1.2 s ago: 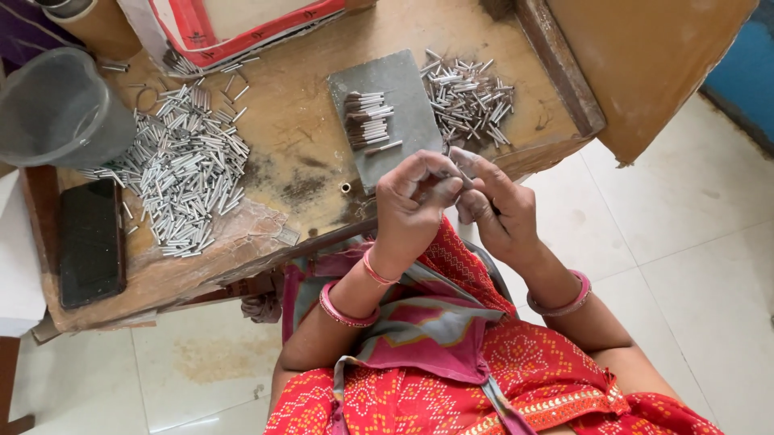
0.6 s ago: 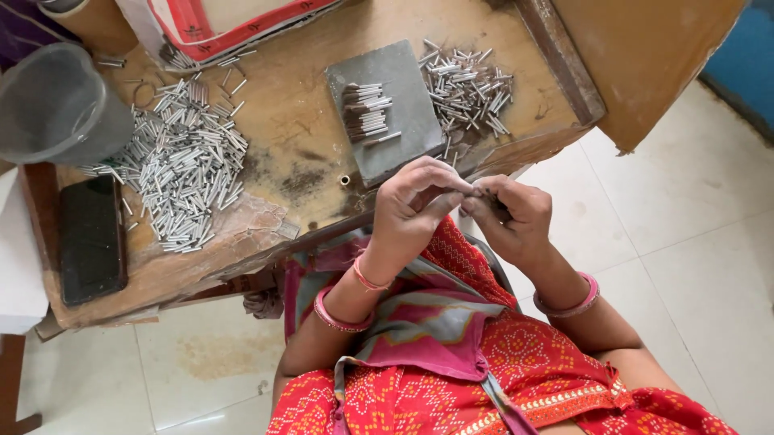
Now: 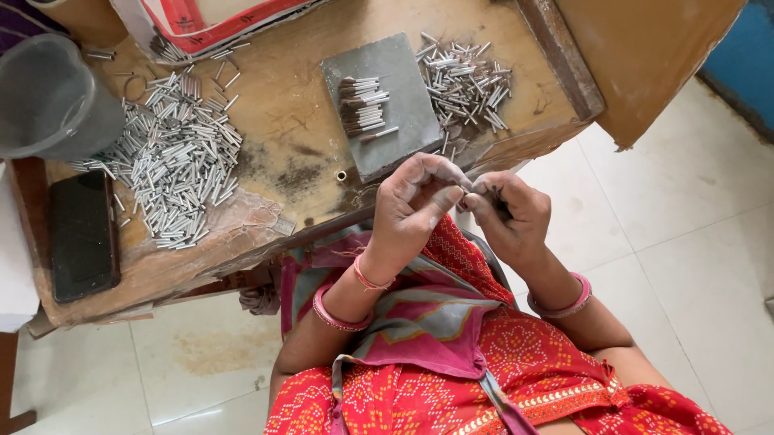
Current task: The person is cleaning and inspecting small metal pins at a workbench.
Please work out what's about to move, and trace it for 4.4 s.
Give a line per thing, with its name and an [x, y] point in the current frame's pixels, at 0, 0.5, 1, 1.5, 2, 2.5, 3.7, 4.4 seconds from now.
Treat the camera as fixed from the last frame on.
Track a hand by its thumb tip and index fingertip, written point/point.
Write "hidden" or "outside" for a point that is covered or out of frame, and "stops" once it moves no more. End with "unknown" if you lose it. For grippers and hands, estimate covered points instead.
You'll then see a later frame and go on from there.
small metal ferrule with brown bristles: [466, 185] [462, 196] [463, 195] [424, 160] hidden hidden [375, 137] [375, 137]
small metal ferrule with brown bristles: hidden hidden hidden hidden [462, 156] [465, 136] [475, 180] [468, 187]
thin dark rod tool: [498, 207] [497, 215] [493, 213] [504, 165] [521, 158] [497, 158] [508, 202] [502, 208]
left hand: [459, 188]/[456, 178] [459, 201]/[454, 194] [454, 192]/[452, 189] [415, 163]/[413, 159] [428, 147]/[436, 134] [462, 137]/[460, 131] [467, 183]/[470, 176] [471, 199]/[459, 190]
right hand: [467, 197]/[477, 191] [466, 211]/[477, 199] [472, 202]/[478, 193] [468, 163]/[471, 155] [474, 162]/[477, 154] [473, 144]/[480, 132] [479, 190]/[487, 182] [470, 202]/[479, 189]

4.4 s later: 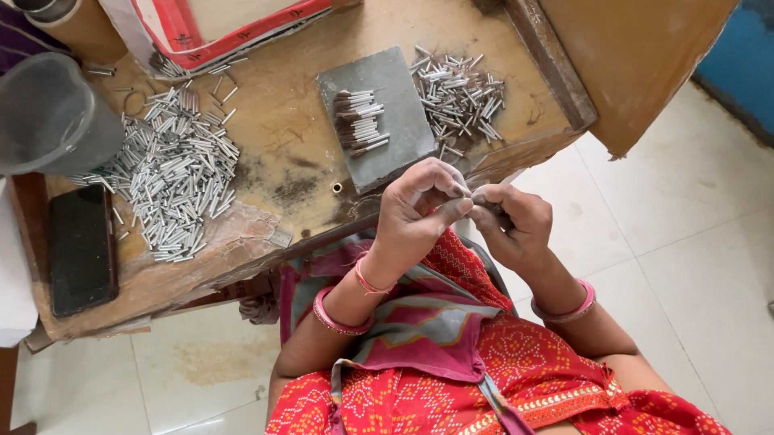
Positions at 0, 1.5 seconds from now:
small metal ferrule with brown bristles: [466, 193] [458, 168]
thin dark rod tool: [499, 214] [499, 180]
left hand: [469, 205]/[456, 196] [454, 161]/[452, 159]
right hand: [468, 208]/[477, 195] [466, 172]/[472, 167]

